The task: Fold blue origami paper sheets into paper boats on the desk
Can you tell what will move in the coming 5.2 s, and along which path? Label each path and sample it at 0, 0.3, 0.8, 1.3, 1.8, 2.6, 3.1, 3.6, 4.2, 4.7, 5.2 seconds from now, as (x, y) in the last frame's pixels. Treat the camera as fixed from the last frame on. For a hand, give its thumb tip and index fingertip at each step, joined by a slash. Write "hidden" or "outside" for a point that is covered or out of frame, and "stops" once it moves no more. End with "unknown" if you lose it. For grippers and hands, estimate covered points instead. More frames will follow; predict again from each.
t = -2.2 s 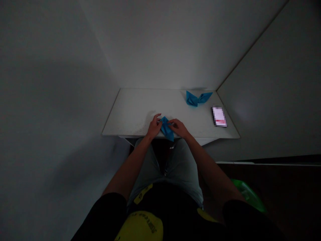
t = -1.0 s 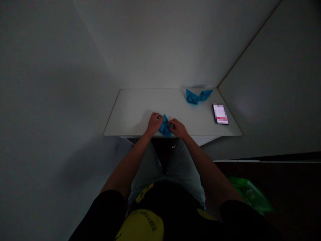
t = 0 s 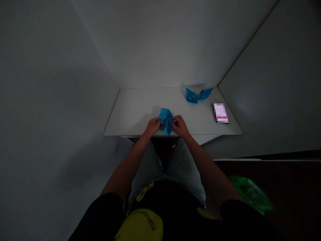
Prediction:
blue origami paper: (166, 121) (166, 120) (172, 124) (169, 121) (162, 121) (158, 123) (157, 117) (154, 116) (131, 116) (126, 117) (124, 117)
blue origami paper: (192, 96) (192, 96) (192, 96) (192, 96) (192, 96) (192, 96) (192, 96) (192, 96) (192, 96) (188, 100) (178, 106)
left hand: (161, 119)/(163, 123) (161, 116)/(164, 120) (167, 122)/(171, 122) (153, 117)/(154, 121) (143, 109)/(142, 110) (157, 121)/(159, 115) (157, 114)/(153, 108) (154, 118)/(149, 110) (135, 119)/(133, 113) (134, 117)/(132, 113) (142, 106)/(141, 101)
right hand: (170, 122)/(169, 119) (170, 121)/(169, 119) (173, 113)/(174, 115) (188, 108)/(189, 114) (185, 111)/(187, 115) (160, 121)/(158, 116) (159, 116)/(159, 109) (158, 119)/(158, 111) (191, 107)/(191, 103) (187, 111)/(188, 107) (181, 115)/(180, 115)

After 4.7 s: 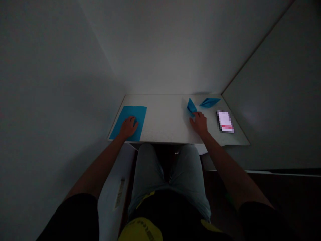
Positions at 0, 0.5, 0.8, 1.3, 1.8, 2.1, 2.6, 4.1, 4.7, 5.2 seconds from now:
blue origami paper: (192, 108) (181, 113) (178, 114) (177, 115) (175, 122) (176, 123) (174, 123) (179, 124) (180, 126) (179, 124)
left hand: (137, 123)/(136, 118) (145, 112)/(145, 107) (146, 112)/(146, 108) (164, 116)/(160, 111) (166, 121)/(168, 119) (166, 121)/(167, 120) (164, 120)/(163, 121) (177, 129)/(176, 127) (176, 131)/(179, 133) (178, 132)/(177, 130)
right hand: (190, 118)/(192, 114) (185, 123)/(183, 122) (182, 123)/(181, 123) (182, 124)/(179, 123) (184, 126)/(180, 121) (186, 124)/(183, 122) (185, 124)/(183, 124) (187, 124)/(189, 124) (183, 127)/(180, 122) (183, 125)/(183, 120)

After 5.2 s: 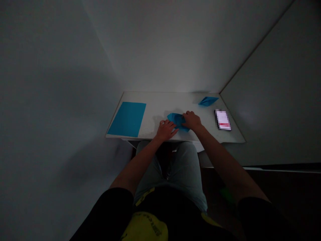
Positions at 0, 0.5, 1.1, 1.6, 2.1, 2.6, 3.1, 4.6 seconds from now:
blue origami paper: (179, 121) (177, 120) (170, 120) (169, 120) (180, 122) (186, 121) (191, 124) (177, 130)
left hand: (177, 129)/(176, 127) (178, 131)/(177, 130) (178, 133)/(178, 129) (178, 133)/(178, 128) (177, 130)/(176, 128) (177, 129)/(175, 126) (177, 129)/(175, 122) (163, 129)/(163, 125)
right hand: (182, 123)/(182, 118) (181, 117)/(180, 115) (170, 119)/(173, 117) (170, 116)/(171, 116) (185, 103)/(185, 105) (199, 106)/(200, 107) (210, 113)/(210, 108) (173, 138)/(176, 129)

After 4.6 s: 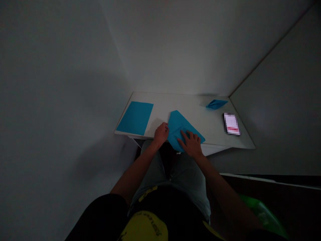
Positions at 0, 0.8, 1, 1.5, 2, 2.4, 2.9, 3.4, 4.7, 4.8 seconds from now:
blue origami paper: (183, 131) (151, 119) (140, 119) (137, 117) stops
blue origami paper: (216, 104) (216, 104) (216, 104) (216, 104) (216, 104) (212, 106) (183, 119) (177, 125) stops
left hand: (169, 129)/(169, 125) (141, 116)/(139, 112) (133, 111)/(130, 108) (147, 118)/(143, 112) (147, 118)/(142, 112) (146, 118)/(143, 113) (172, 121)/(170, 118) (171, 126)/(172, 117) (172, 117)/(172, 119) (172, 115)/(172, 117)
right hand: (179, 139)/(181, 130) (181, 131)/(182, 124) (185, 130)/(187, 124) (183, 131)/(186, 125) (202, 115)/(204, 112) (197, 116)/(199, 111) (176, 136)/(175, 133) (180, 130)/(179, 129) (178, 129)/(178, 124) (179, 129)/(178, 124)

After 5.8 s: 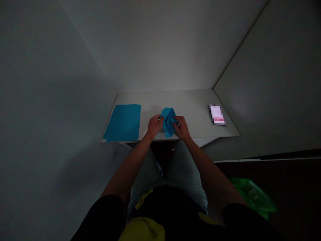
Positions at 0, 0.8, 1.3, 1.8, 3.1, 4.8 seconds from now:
left hand: (163, 117)/(164, 119) (166, 119)/(165, 122) (161, 119)/(162, 121) (153, 116)/(153, 118) (167, 126)/(168, 119) (159, 117)/(150, 114)
right hand: (172, 123)/(172, 118) (171, 116)/(173, 115) (176, 112)/(176, 116) (188, 110)/(188, 115) (171, 120)/(170, 115) (173, 132)/(176, 122)

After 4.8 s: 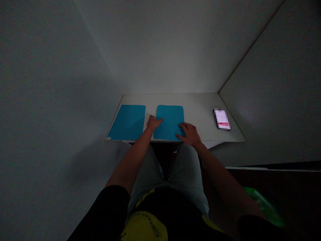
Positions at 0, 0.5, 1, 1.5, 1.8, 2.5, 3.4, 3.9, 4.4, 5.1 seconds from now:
blue origami paper: (169, 123) (145, 119) (130, 123) (132, 123) (134, 125) (134, 124) (132, 123) (134, 122) (163, 124) (169, 124)
left hand: (163, 119)/(154, 115) (135, 114)/(134, 114) (134, 124)/(128, 118) (137, 126)/(129, 119) (140, 127)/(130, 119) (140, 127)/(129, 120) (133, 125)/(118, 119) (128, 122)/(121, 117) (154, 121)/(151, 117) (158, 124)/(157, 121)
right hand: (176, 134)/(179, 125) (176, 132)/(179, 122) (176, 130)/(178, 122) (130, 118)/(129, 116) (128, 115)/(127, 112) (134, 117)/(131, 113) (181, 124)/(184, 118) (181, 123)/(183, 119) (179, 124)/(181, 119) (181, 124)/(180, 122)

